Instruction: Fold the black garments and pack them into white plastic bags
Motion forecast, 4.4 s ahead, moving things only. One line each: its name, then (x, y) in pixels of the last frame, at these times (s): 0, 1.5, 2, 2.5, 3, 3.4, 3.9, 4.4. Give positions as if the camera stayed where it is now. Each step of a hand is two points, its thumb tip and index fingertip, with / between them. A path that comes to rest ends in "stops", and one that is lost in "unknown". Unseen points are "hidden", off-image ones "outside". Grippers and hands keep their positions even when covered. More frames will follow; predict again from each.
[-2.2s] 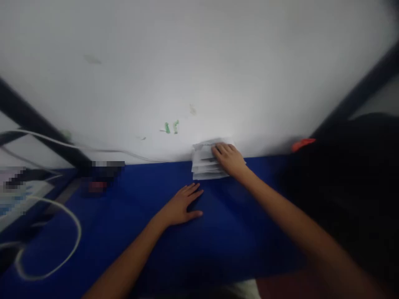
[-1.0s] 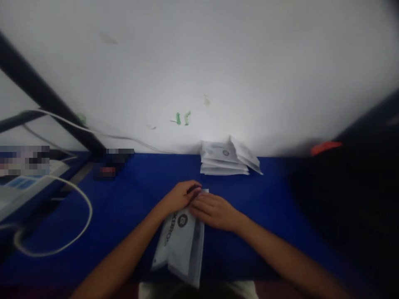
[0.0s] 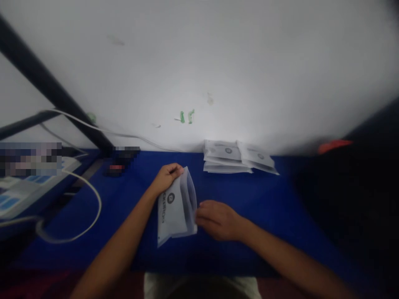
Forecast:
white plastic zip bag with logo: (176, 208) (180, 205) (184, 168) (183, 163) stops
black fabric garment: hidden (208, 259) (238, 214) (247, 210) (229, 210) (227, 211) (210, 211) (203, 219)
left hand: (184, 169)/(181, 174) (166, 235)/(177, 203) (173, 180)/(182, 167) (242, 224)/(242, 189) (199, 207)/(220, 192) (221, 228)/(227, 199) (164, 206)/(179, 193) (200, 201)/(202, 200)
right hand: (201, 224)/(195, 223) (209, 256)/(198, 245) (239, 207)/(234, 209) (254, 211)/(243, 198) (248, 209)/(241, 210) (249, 211)/(241, 210) (250, 212)/(242, 211) (244, 223)/(233, 203)

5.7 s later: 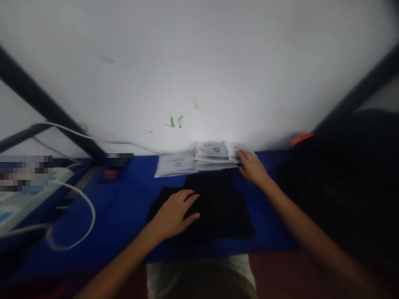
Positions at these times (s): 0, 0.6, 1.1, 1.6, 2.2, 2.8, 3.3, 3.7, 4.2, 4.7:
white plastic zip bag with logo: (240, 153) (233, 154) (180, 224) (183, 228) (183, 230) (175, 214) (181, 218) (181, 223) (196, 180) (180, 168)
left hand: (198, 215)/(199, 197) (203, 208)/(202, 192) (196, 174)/(197, 177) (195, 183)/(194, 188) (196, 185)/(195, 190) (184, 173)/(179, 179) (188, 175)/(185, 181) (192, 179)/(190, 185) (184, 172)/(184, 170) (162, 165)/(159, 167)
right hand: (241, 166)/(236, 153) (243, 157)/(237, 147) (190, 222)/(181, 222) (197, 192)/(190, 191) (200, 190)/(194, 191) (198, 235)/(199, 236) (198, 204)/(191, 203) (184, 212)/(190, 215) (202, 175)/(202, 181) (212, 194)/(201, 192)

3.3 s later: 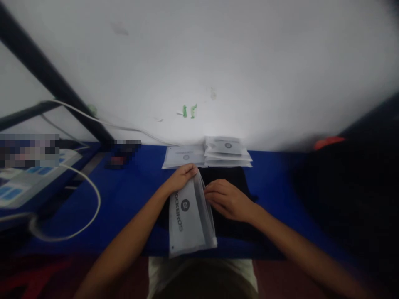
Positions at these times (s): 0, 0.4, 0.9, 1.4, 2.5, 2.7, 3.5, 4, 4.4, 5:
white plastic zip bag with logo: (190, 214) (190, 219) (208, 176) (190, 162) (183, 155) stops
black fabric garment: hidden hidden hidden (212, 187) (225, 192) (231, 195) (226, 194) (226, 193) (213, 190) (211, 197)
left hand: (199, 169)/(194, 175) (204, 174)/(200, 180) (195, 166)/(194, 164) (172, 156)/(168, 158) (202, 154)/(201, 147) (237, 210)/(240, 180) (228, 211)/(228, 179) (223, 195)/(232, 182) (185, 175)/(189, 166) (185, 200)/(180, 183)
right hand: (210, 202)/(202, 201) (192, 208)/(198, 211) (216, 172)/(214, 177) (228, 194)/(216, 190) (239, 199)/(225, 190) (241, 199)/(228, 190) (242, 200)/(229, 192) (245, 199)/(229, 187) (244, 195)/(234, 196) (266, 199)/(248, 195)

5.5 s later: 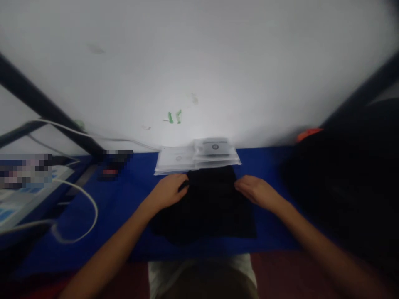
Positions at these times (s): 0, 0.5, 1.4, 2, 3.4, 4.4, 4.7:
white plastic zip bag with logo: (212, 147) (212, 147) (212, 147) (212, 147) (193, 215) (189, 226) (186, 216)
black fabric garment: (209, 196) (206, 198) (203, 200) (199, 202) (212, 207) stops
left hand: (186, 186)/(187, 185) (190, 190)/(186, 185) (178, 199)/(182, 190) (167, 185)/(171, 176) (185, 167)/(188, 167) (199, 182)/(196, 187) (193, 176)/(189, 181)
right hand: (238, 188)/(234, 188) (224, 188)/(223, 180) (232, 219)/(239, 222) (230, 217)/(239, 222) (202, 200)/(198, 201) (208, 190)/(202, 190) (204, 201)/(199, 201)

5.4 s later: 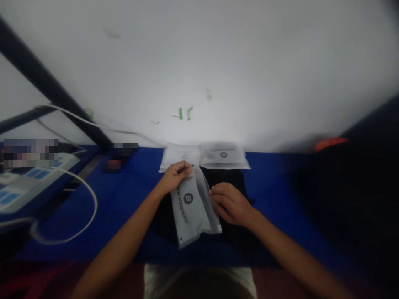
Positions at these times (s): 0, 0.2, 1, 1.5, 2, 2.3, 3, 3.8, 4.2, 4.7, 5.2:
white plastic zip bag with logo: (193, 207) (195, 208) (196, 216) (215, 169) (177, 159) (178, 159) (181, 156) (180, 159) stops
left hand: (193, 169)/(189, 173) (196, 172)/(193, 176) (201, 175)/(200, 178) (196, 175)/(197, 172) (159, 149)/(160, 146) (179, 171)/(178, 157) (180, 166)/(193, 161) (216, 220)/(220, 177) (192, 215)/(203, 181) (204, 222)/(208, 200) (212, 207)/(219, 186)
right hand: (215, 205)/(209, 202) (215, 199)/(209, 196) (197, 203)/(202, 207) (225, 172)/(214, 164) (223, 211)/(206, 199) (225, 201)/(206, 195) (222, 205)/(205, 197) (226, 202)/(210, 196) (234, 203)/(220, 192) (226, 205)/(215, 201) (224, 204)/(214, 196)

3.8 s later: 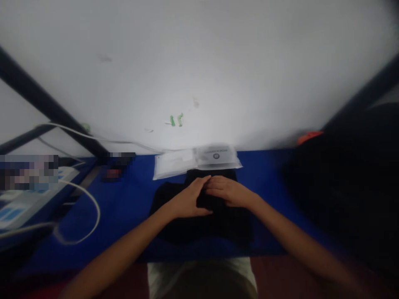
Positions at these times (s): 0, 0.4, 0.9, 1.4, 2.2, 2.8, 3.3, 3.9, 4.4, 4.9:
black fabric garment: (211, 199) (205, 199) (206, 203) (210, 205) (196, 196) (191, 196) (197, 205) (209, 204) (208, 198) (207, 203)
left hand: (210, 216)/(212, 177) (189, 214)/(197, 181) (199, 219)/(202, 198) (206, 205)/(211, 185) (176, 193)/(182, 180) (170, 189)/(169, 191) (152, 210)/(151, 203) (190, 199)/(192, 198) (190, 172)/(187, 169) (186, 204)/(186, 204)
right hand: (219, 199)/(203, 195) (227, 200)/(212, 190) (220, 202)/(210, 200) (217, 201)/(207, 194) (217, 202)/(206, 198) (215, 195)/(207, 197) (244, 209)/(236, 202) (244, 201)/(239, 199) (230, 168)/(229, 166) (228, 201)/(222, 196)

